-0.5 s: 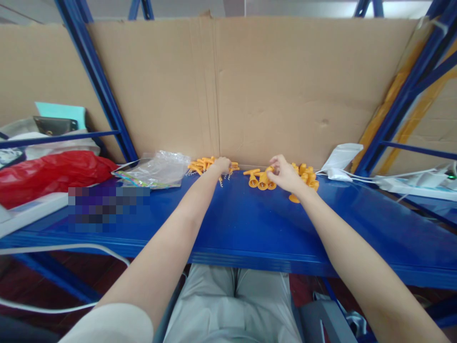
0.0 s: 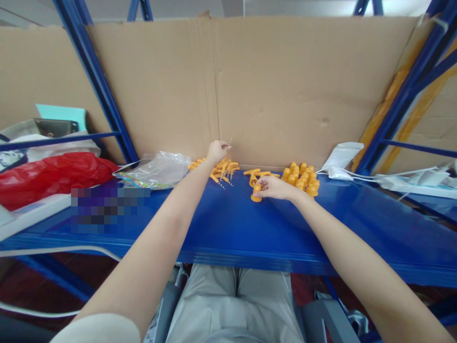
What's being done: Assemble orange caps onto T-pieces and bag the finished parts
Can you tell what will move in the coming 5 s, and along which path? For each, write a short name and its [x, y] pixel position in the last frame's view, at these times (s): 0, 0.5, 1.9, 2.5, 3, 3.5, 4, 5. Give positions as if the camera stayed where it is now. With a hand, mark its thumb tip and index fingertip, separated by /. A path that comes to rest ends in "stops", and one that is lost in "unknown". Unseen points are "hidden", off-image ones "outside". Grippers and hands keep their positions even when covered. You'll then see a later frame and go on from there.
orange bell-shaped cap: [256, 192] [256, 191] [271, 173] [268, 175] [262, 173] stops
orange T-handle corkscrew: [224, 147] [236, 174] [229, 163] [234, 172] stops
left hand: [229, 148]/[230, 148] [238, 177]/[237, 179] [229, 168]/[232, 160] [233, 174]/[238, 168] [238, 175]/[240, 170] stops
right hand: [253, 194]/[256, 191] [252, 198]/[257, 197] [270, 177]/[269, 173] [269, 179]/[267, 175] [263, 178]/[262, 165] [263, 180]/[263, 172] [261, 177]/[262, 168] [261, 165]/[266, 177]

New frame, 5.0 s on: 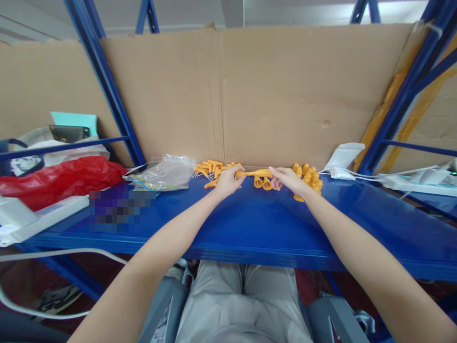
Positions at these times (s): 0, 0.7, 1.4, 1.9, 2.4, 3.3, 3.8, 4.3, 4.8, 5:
left hand: [243, 175]/[244, 172] [244, 175]/[244, 171] [244, 176]/[244, 172] [246, 178]/[245, 174] [248, 172]/[244, 162] [254, 177]/[248, 176] stops
right hand: [265, 166]/[269, 177] [266, 164]/[269, 178] [264, 170]/[266, 176] [263, 178]/[260, 173] [263, 178]/[259, 173] [267, 163]/[274, 177] [270, 162]/[271, 175] stops

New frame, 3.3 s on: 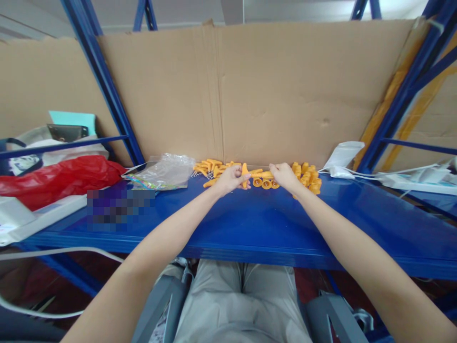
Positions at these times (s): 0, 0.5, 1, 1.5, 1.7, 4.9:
orange bell-shaped cap: [268, 175] [267, 174] [268, 176] [268, 174] [268, 174] [253, 179]
left hand: [253, 176]/[247, 175] [253, 176]/[246, 178] [256, 177]/[247, 176] [256, 176]/[247, 178] [255, 177]/[247, 177] [241, 166]/[243, 161]

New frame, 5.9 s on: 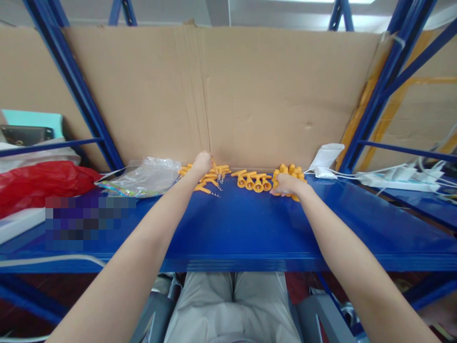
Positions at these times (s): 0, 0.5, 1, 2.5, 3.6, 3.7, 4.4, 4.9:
orange bell-shaped cap: [276, 186] [270, 174] [267, 175] [254, 176] [251, 176] stops
orange T-handle corkscrew: [213, 164] [216, 183] [216, 186] [229, 177] stops
left hand: [211, 160]/[211, 160] [212, 183]/[212, 185] [212, 189]/[217, 187] [230, 179]/[232, 174] [228, 179]/[231, 175] [228, 178]/[230, 175] [230, 179]/[232, 176] [233, 180]/[232, 175]
right hand: [269, 187]/[273, 182] [266, 179]/[270, 177] [264, 181]/[266, 177] [254, 180]/[250, 172] [253, 172]/[251, 171] [251, 175]/[250, 171] [247, 178]/[250, 175] [249, 173]/[253, 179]

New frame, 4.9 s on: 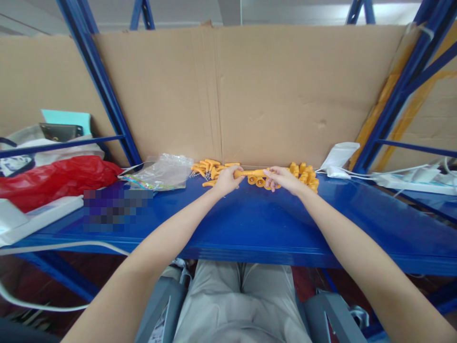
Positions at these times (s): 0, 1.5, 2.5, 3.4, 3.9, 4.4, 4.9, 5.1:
orange bell-shaped cap: [261, 173] [260, 173] [244, 168] [243, 180] [240, 181] [245, 181] stops
orange T-handle corkscrew: [239, 173] [237, 173] [229, 162] [237, 171] hidden hidden hidden hidden
left hand: [243, 177]/[243, 172] [243, 175]/[237, 171] [229, 157]/[226, 158] [251, 171]/[249, 165] [251, 177]/[252, 165] [245, 181]/[250, 179] stops
right hand: [260, 170]/[263, 177] [262, 169]/[264, 175] [274, 167]/[273, 174] [277, 169]/[275, 175] [273, 179]/[270, 183] stops

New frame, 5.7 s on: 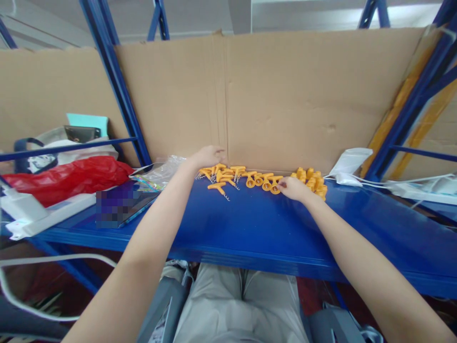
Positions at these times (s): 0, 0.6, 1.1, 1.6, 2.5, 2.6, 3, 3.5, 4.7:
clear plastic bag: [163, 174] [163, 174] [163, 174] [163, 174] [167, 173] [167, 172] [163, 162] [237, 170] [236, 182]
left hand: [223, 157]/[225, 150] [193, 183]/[190, 172] [192, 184]/[194, 178] [191, 182]/[185, 175] [183, 179]/[178, 174] [180, 177]/[176, 170] [178, 163]/[177, 159] [229, 183]/[232, 185] [222, 188]/[230, 189]
right hand: [279, 186]/[277, 190] [271, 185]/[269, 184] [262, 192]/[258, 186] [263, 193]/[259, 188] [262, 193]/[259, 189] [262, 194]/[259, 189] [262, 193]/[259, 189] [264, 192]/[260, 189] [260, 195]/[248, 188]

